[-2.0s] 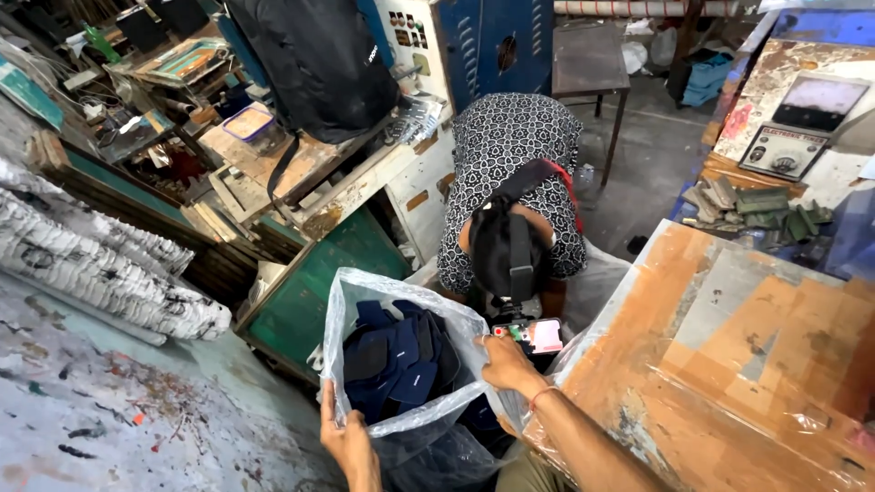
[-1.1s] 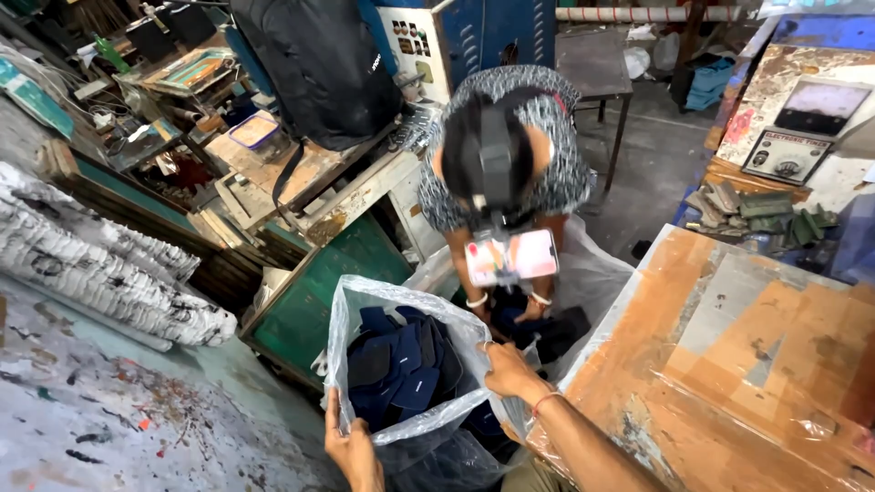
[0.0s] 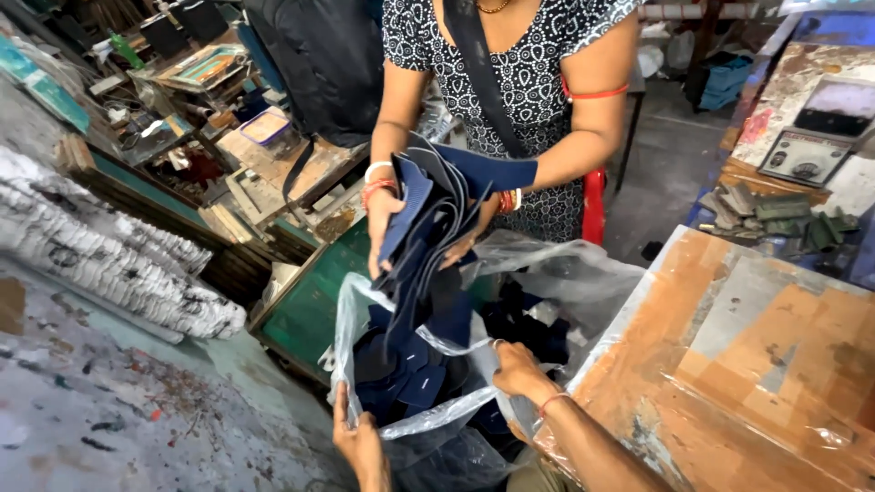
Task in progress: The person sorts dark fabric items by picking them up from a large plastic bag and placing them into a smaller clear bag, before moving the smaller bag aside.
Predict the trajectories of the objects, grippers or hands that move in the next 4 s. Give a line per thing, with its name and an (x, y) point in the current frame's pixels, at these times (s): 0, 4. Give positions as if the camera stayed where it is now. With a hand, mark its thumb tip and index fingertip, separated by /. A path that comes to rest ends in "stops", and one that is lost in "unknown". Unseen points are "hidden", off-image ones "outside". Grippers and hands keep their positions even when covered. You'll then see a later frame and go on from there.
left hand: (371, 417)/(343, 383) (376, 419)/(361, 408)

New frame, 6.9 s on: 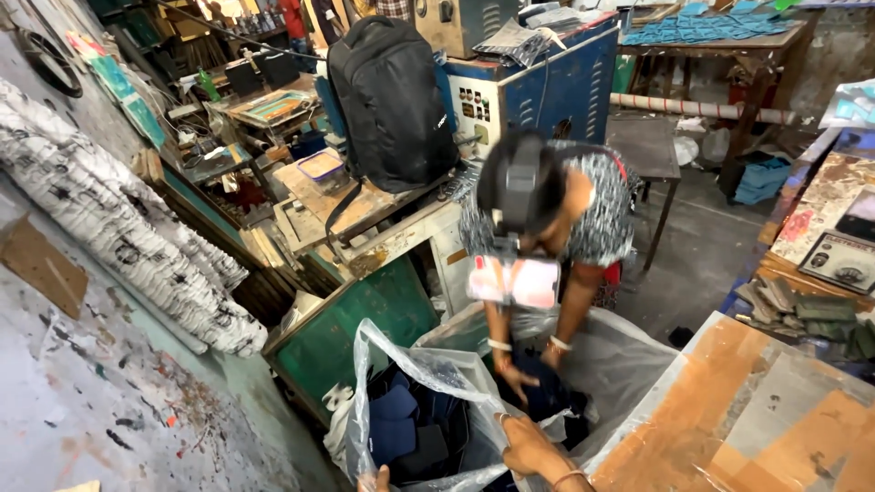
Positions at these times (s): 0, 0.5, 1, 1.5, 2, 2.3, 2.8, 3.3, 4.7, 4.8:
clear plastic bag of dark fabric pieces: (424, 421) (428, 429) (432, 436) (415, 447) (424, 427) (420, 420) (416, 422) stops
right hand: (511, 448)/(499, 411) (516, 452)/(512, 436) (522, 446)/(517, 430) (510, 449)/(494, 412) (510, 443)/(494, 398) (512, 446)/(504, 401) (513, 454)/(504, 408) stops

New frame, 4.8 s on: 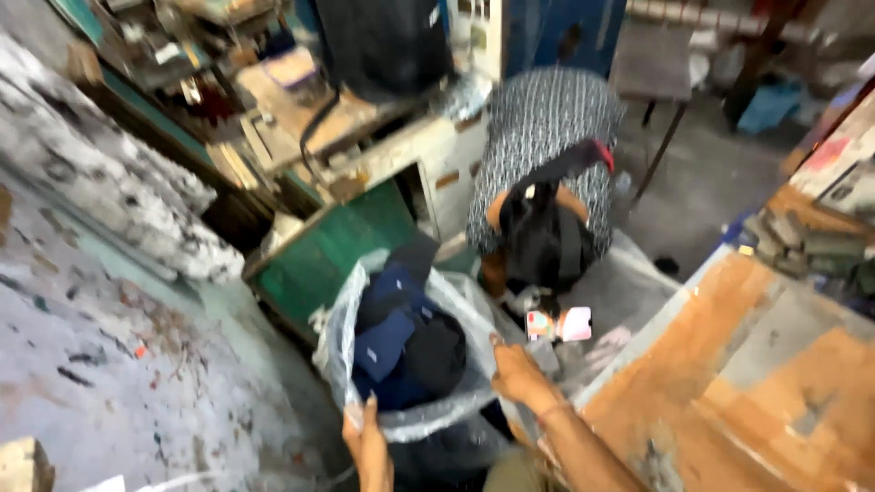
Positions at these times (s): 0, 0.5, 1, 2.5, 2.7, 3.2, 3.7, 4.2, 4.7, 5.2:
clear plastic bag of dark fabric pieces: (407, 348) (412, 347) (422, 343) (433, 335) (434, 333) (431, 333) (430, 333) (421, 339) (421, 337) (393, 284)
left hand: (373, 402)/(368, 408) (367, 407)/(362, 409) (369, 410)/(364, 412) (369, 411)/(365, 409) (368, 411)/(363, 409) (369, 411)/(365, 410) (370, 410)/(367, 412) (372, 408)/(367, 410) (370, 400)/(366, 405) (407, 374)/(404, 387)
right hand: (503, 376)/(495, 335) (502, 378)/(496, 334) (502, 382)/(496, 338) (502, 383)/(483, 341) (503, 383)/(483, 341) (501, 383)/(482, 342) (503, 382)/(482, 343) (506, 381)/(487, 342) (509, 380)/(490, 341) (497, 344)/(499, 306)

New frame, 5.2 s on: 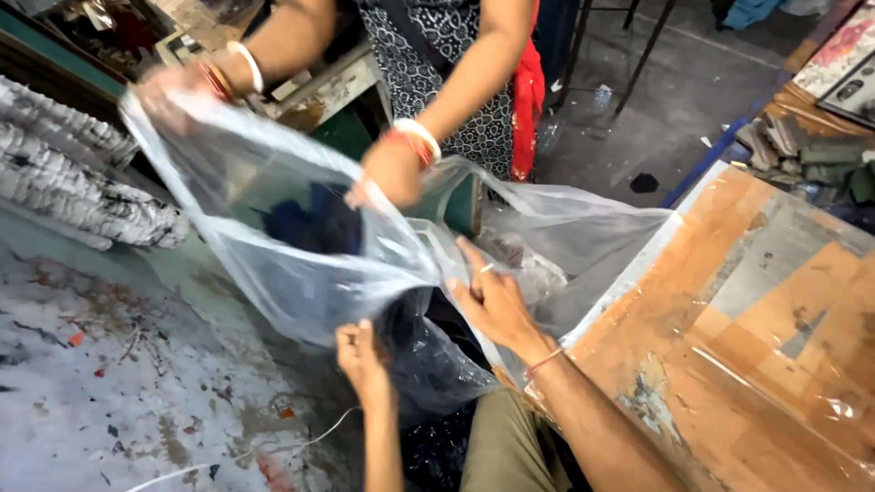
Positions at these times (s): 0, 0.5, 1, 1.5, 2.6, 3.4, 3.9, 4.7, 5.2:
clear plastic bag of dark fabric pieces: (301, 239) (610, 69) stops
clear plastic bag of navy fabric pieces: (431, 366) (400, 349) (414, 339) (355, 361) hidden hidden hidden (407, 331) (400, 326)
large clear plastic bag: (540, 246) (518, 244) (496, 245) (465, 264) (538, 256) (548, 263) (576, 281) (573, 259) (548, 264)
left hand: (365, 324)/(363, 338) (466, 363)/(432, 351) (380, 384)/(385, 381) (272, 425)/(270, 421) unknown
right hand: (459, 286)/(459, 244) (474, 266)/(476, 242) (466, 285)/(467, 273) (434, 342)/(430, 296) (479, 325)/(484, 308) (479, 320)/(481, 304) (487, 320)/(495, 305) (471, 317)/(470, 301) (462, 323)/(464, 300)

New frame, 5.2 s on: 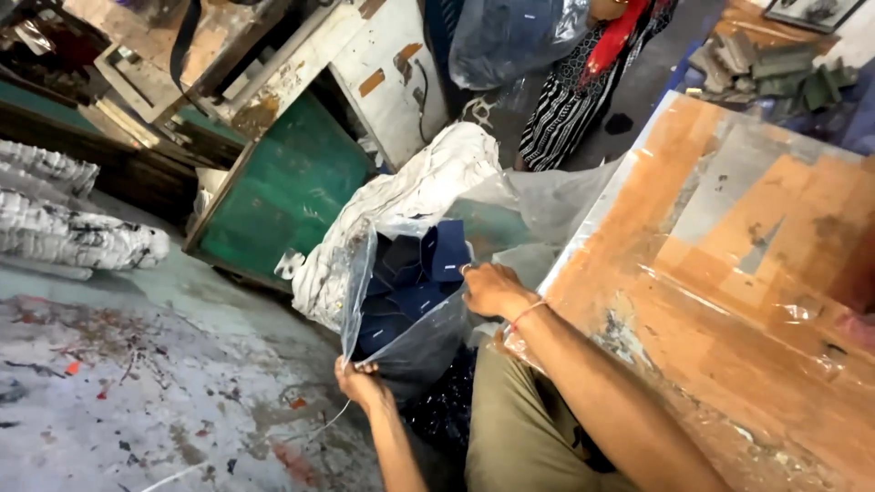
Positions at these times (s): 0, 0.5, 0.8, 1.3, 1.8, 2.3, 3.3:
clear plastic bag of navy fabric pieces: (406, 307) (398, 311) (388, 311) (390, 314) (395, 302) (394, 307) (378, 328)
large clear plastic bag: (526, 225) (521, 224) (524, 221) (529, 219) (511, 232) (499, 245) (499, 245)
left hand: (344, 357)/(350, 357) (322, 377)/(330, 378) (320, 381)/(329, 383) (318, 383)/(327, 383) (319, 375)/(316, 368) (322, 380)/(315, 374) (335, 350)/(332, 351)
right hand: (467, 295)/(465, 272) (468, 295)/(475, 283) (469, 294)/(474, 282) (471, 295)/(473, 283) (473, 312)/(448, 285) (474, 325)/(441, 300) (446, 323)/(444, 314)

